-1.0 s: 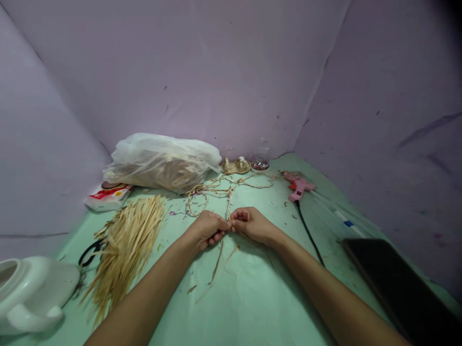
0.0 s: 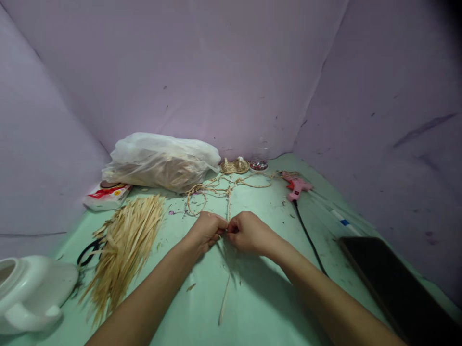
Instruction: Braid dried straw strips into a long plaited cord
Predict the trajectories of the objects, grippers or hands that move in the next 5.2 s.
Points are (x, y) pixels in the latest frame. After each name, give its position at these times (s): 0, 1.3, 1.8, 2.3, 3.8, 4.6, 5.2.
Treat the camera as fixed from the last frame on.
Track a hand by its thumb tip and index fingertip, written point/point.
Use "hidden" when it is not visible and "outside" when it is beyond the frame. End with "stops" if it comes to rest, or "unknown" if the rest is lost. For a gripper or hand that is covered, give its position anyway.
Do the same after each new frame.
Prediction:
left hand: (228, 228)/(220, 227) (228, 228)/(225, 228) (225, 232)/(227, 234) (236, 248)/(232, 249) (230, 232)/(227, 231) (230, 230)/(229, 230) (224, 233)/(228, 236)
right hand: (234, 237)/(230, 243) (231, 224)/(231, 229) (231, 228)/(232, 230) (232, 230)/(230, 229) (236, 235)/(236, 239) (239, 222)/(234, 225) (232, 229)/(232, 231)

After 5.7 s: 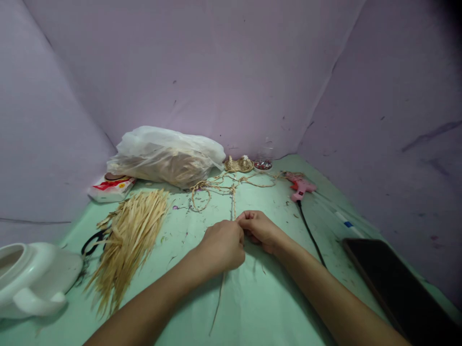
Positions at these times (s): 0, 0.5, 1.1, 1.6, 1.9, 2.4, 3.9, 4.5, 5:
left hand: (234, 249)/(238, 253) (236, 226)/(240, 230) (236, 225)/(239, 230) (240, 224)/(240, 230) (238, 227)/(239, 229) (238, 230)/(237, 229) (238, 229)/(239, 229) (239, 235)/(237, 242) (231, 222)/(233, 220)
right hand: (238, 226)/(237, 226) (235, 224)/(235, 225) (236, 224)/(240, 226) (237, 222)/(241, 225) (239, 225)/(239, 222) (247, 231)/(243, 231) (237, 225)/(240, 227) stops

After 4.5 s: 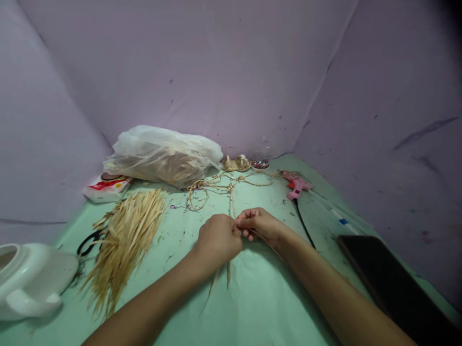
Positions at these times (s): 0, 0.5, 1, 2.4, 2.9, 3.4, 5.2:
left hand: (236, 233)/(234, 240) (228, 220)/(230, 219) (233, 227)/(234, 228) (232, 229)/(232, 229) (230, 231)/(230, 237) (243, 254)/(239, 252) (230, 226)/(224, 225)
right hand: (236, 225)/(237, 225) (236, 225)/(238, 225) (235, 226)/(236, 225) (233, 225)/(234, 229) (235, 229)/(239, 231) (235, 231)/(235, 230) (233, 233)/(234, 243)

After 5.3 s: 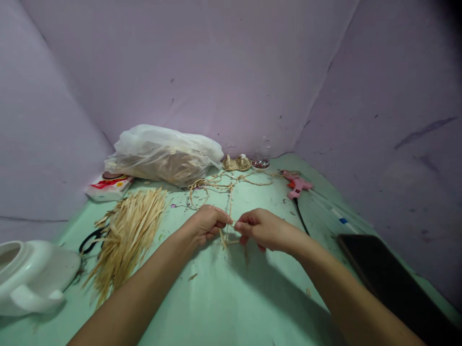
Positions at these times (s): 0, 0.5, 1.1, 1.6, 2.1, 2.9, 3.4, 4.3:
left hand: (231, 222)/(224, 220) (228, 221)/(222, 218) (227, 227)/(228, 227) (226, 229)/(224, 234) (221, 228)/(223, 232) (230, 228)/(235, 230) (230, 233)/(226, 232) (231, 231)/(230, 229)
right hand: (235, 228)/(238, 239) (230, 251)/(221, 259) (231, 226)/(233, 228) (232, 227)/(237, 228) (234, 231)/(238, 231) (230, 228)/(232, 231) (236, 231)/(232, 232) (240, 227)/(240, 232)

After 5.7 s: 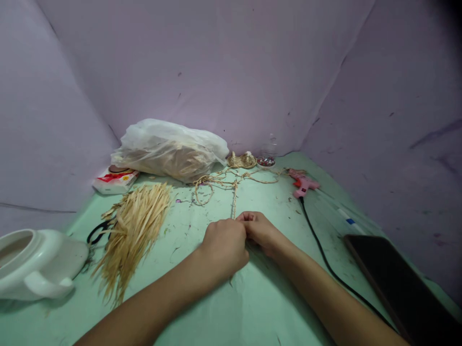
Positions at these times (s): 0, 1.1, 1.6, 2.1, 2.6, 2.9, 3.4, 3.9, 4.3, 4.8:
left hand: (246, 253)/(245, 253) (238, 229)/(237, 229) (238, 229)/(236, 229) (236, 230)/(237, 229) (238, 229)/(236, 229) (234, 229)/(237, 230) (232, 235)/(231, 238) (237, 240)/(234, 246) (242, 229)/(241, 231) (235, 231)/(233, 232)
right hand: (238, 229)/(237, 226) (238, 225)/(239, 227) (245, 227)/(243, 230) (247, 241)/(243, 249) (248, 221)/(244, 222) (237, 225)/(238, 234) (239, 230)/(240, 232) (238, 231)/(241, 230) (235, 226)/(238, 228) (242, 228)/(239, 232)

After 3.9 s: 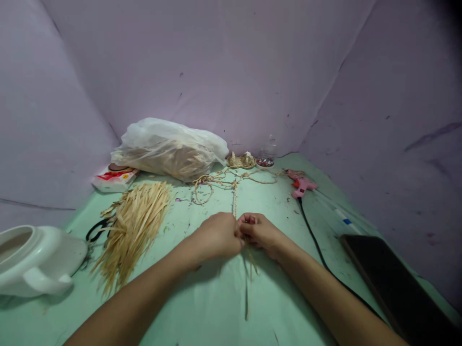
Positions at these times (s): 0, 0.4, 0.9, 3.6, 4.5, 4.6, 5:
braided straw cord: (235, 208) (234, 207) (235, 207) hidden (225, 206) stops
left hand: (236, 239)/(233, 244) (241, 227)/(240, 230) (234, 230)/(232, 231) unknown
right hand: (237, 229)/(240, 229) (234, 225)/(237, 227) (241, 227)/(238, 231) (191, 210)/(191, 204) (227, 225)/(228, 228) (227, 225)/(228, 228) (224, 223)/(227, 226)

